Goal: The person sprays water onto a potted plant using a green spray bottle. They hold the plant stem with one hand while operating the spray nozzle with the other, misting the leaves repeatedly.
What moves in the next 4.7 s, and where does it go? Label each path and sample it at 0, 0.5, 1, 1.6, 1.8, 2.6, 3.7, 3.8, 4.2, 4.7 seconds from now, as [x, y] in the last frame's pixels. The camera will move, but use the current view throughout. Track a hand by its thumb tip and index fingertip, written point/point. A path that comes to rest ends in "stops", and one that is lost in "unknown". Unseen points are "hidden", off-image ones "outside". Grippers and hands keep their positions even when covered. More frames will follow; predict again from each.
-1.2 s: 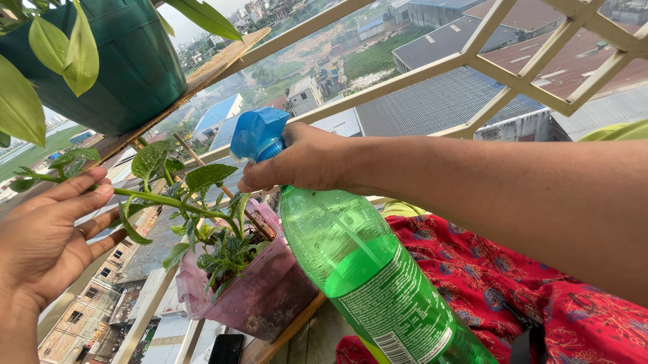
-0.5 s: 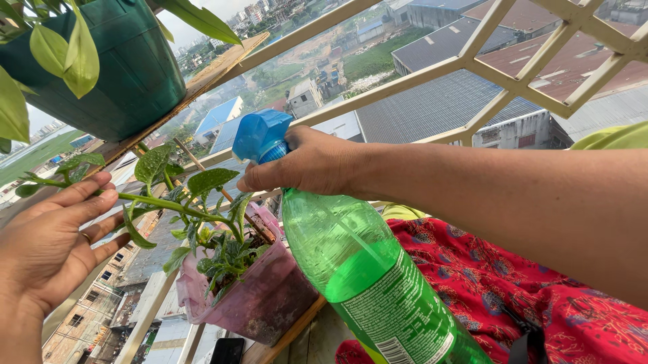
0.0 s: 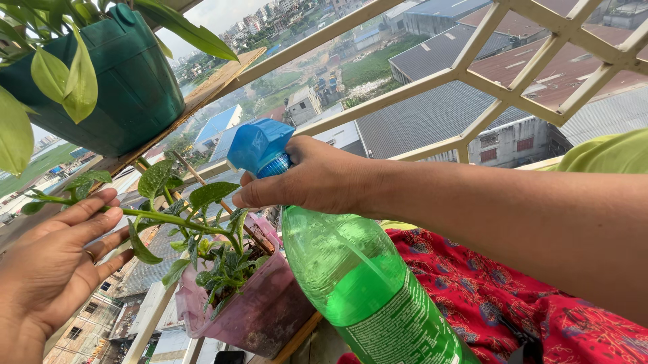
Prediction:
left hand: [111, 214]/[116, 199] [116, 216]/[126, 199] [121, 224]/[133, 207] [120, 229]/[133, 208] [119, 227]/[131, 206] [95, 211]/[99, 197] [100, 200]/[94, 189] [100, 196]/[93, 185] [99, 199]/[87, 189] [102, 202]/[96, 190]
right hand: [231, 205]/[247, 187] [222, 209]/[236, 182] [211, 191]/[249, 204] [221, 186]/[264, 200] [229, 184]/[252, 185] [235, 186]/[267, 186] [231, 190]/[270, 194] [233, 188]/[268, 191] [225, 203]/[253, 183] [239, 195]/[263, 196]

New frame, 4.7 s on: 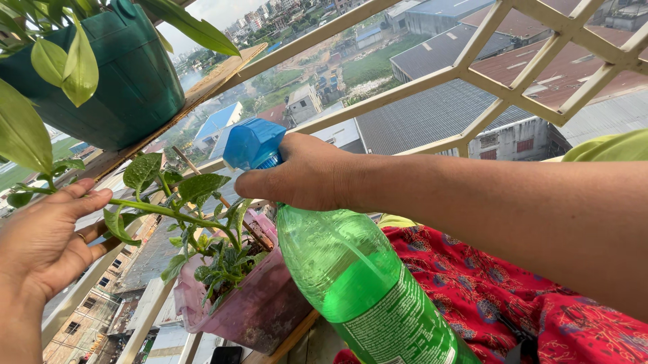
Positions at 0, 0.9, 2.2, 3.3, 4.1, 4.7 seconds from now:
green spray bottle with blue nozzle: [349, 274] [350, 274] [312, 297] [284, 332] [285, 321] [288, 323]
left hand: [102, 196]/[96, 184] [123, 203]/[130, 188] [127, 258]/[199, 214] [191, 247]/[200, 248] [192, 253]/[203, 247] [202, 248]/[203, 242]
right hand: [239, 191]/[264, 192] [234, 186]/[256, 184] [116, 226]/[172, 239] [146, 298]/[186, 231] [124, 288]/[175, 257] [145, 282]/[162, 258]

